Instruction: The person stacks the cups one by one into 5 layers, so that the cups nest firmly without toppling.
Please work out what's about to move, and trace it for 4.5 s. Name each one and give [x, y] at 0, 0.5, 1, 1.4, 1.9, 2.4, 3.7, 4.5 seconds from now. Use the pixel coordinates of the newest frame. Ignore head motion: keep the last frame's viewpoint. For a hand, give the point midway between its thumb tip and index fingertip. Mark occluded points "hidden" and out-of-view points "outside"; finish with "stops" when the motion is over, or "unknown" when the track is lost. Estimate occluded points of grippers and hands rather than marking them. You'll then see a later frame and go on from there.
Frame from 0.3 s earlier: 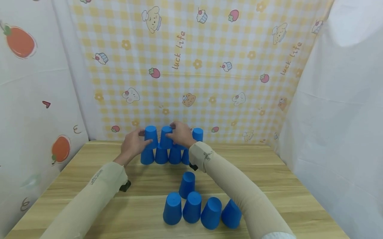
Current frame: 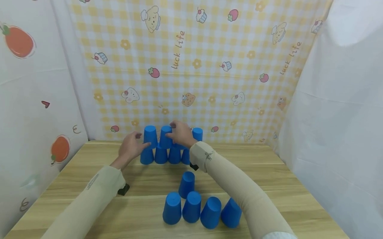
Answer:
blue plastic cup: [172, 208] [172, 208] [172, 208] [172, 208] [172, 208] [172, 208] [170, 198] [167, 184]
left hand: [141, 139] [143, 143] [159, 154] [173, 170] [180, 178] [178, 189] [171, 194] [166, 180]
right hand: [165, 130] [172, 131] [177, 140] [188, 146] [197, 156] [201, 162] [231, 196] [233, 207]

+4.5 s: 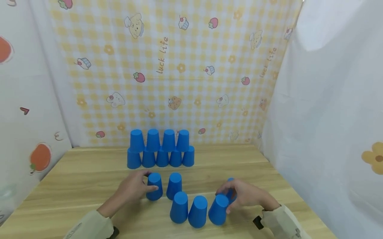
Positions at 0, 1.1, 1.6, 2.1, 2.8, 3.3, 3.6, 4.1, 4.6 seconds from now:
blue plastic cup: [154, 187] [157, 178] [159, 176] [160, 173] [160, 169] [160, 154] [163, 147] [163, 135] [159, 124]
blue plastic cup: [218, 210] [205, 190] [200, 180] [195, 174] [189, 164] [187, 155] [187, 148] [186, 140] [183, 130]
left hand: [153, 182] [154, 175] [155, 173] [157, 171] [156, 166] [156, 153] [157, 144] [158, 132] [155, 122]
right hand: [219, 204] [202, 186] [197, 178] [193, 173] [185, 162] [183, 152] [183, 145] [184, 137] [181, 126]

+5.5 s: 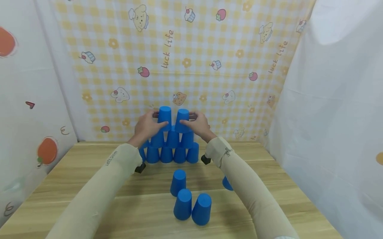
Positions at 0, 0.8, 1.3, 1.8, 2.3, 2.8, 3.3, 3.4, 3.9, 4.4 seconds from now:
blue plastic cup: [227, 183] [227, 183] [227, 183] [227, 183] [227, 183] [227, 183] [228, 179] [226, 178] [214, 176] [206, 171]
left hand: [160, 115] [159, 118] [158, 125] [160, 138] [172, 159] [178, 171] [179, 174] [179, 174] [179, 172] [178, 169]
right hand: [181, 116] [183, 117] [191, 124] [198, 136] [211, 153] [225, 165] [225, 173] [223, 174] [211, 170] [201, 166]

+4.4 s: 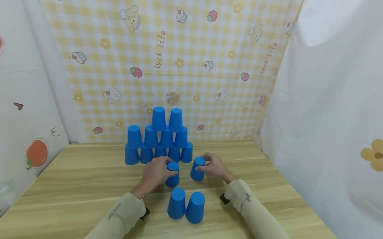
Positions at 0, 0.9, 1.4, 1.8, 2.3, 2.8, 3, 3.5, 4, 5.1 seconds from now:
blue plastic cup: [172, 175] [172, 173] [170, 172] [169, 172] [162, 164] [150, 145] [145, 135] [139, 119] stops
blue plastic cup: [198, 169] [190, 167] [186, 169] [184, 169] [184, 165] [186, 151] [185, 146] [180, 137] [176, 136] [174, 107]
left hand: [172, 168] [170, 166] [168, 167] [166, 170] [160, 163] [144, 143] [139, 133] [133, 119] [134, 116] [137, 133]
right hand: [195, 165] [186, 166] [182, 170] [179, 170] [179, 164] [182, 150] [181, 146] [175, 137] [172, 136] [173, 106]

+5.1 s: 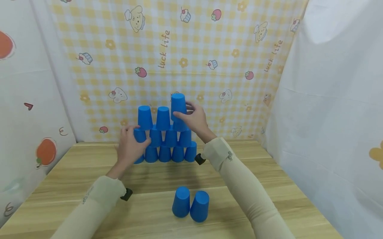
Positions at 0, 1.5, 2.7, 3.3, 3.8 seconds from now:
blue plastic cup: [178, 107] [173, 100] stops
blue plastic cup: [181, 202] [182, 202] [175, 190] [164, 174] [159, 168]
left hand: [141, 132] [184, 194] [175, 186] [163, 171] [157, 166]
right hand: [177, 106] [172, 98] [177, 98] [185, 107] [185, 114]

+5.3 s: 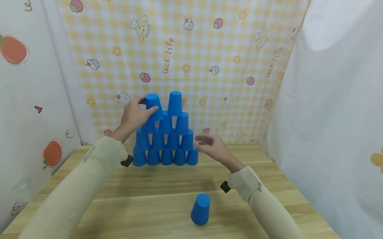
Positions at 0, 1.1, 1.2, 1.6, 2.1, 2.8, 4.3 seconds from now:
blue plastic cup: [200, 209] [200, 209] [200, 209] [201, 209] [201, 210] [198, 199] [164, 80]
left hand: [148, 101] [149, 99] [150, 100] [148, 96] [153, 94] [147, 100] [156, 132]
right hand: [192, 142] [199, 196] [199, 198] [201, 204] [201, 208] [197, 195] [164, 75]

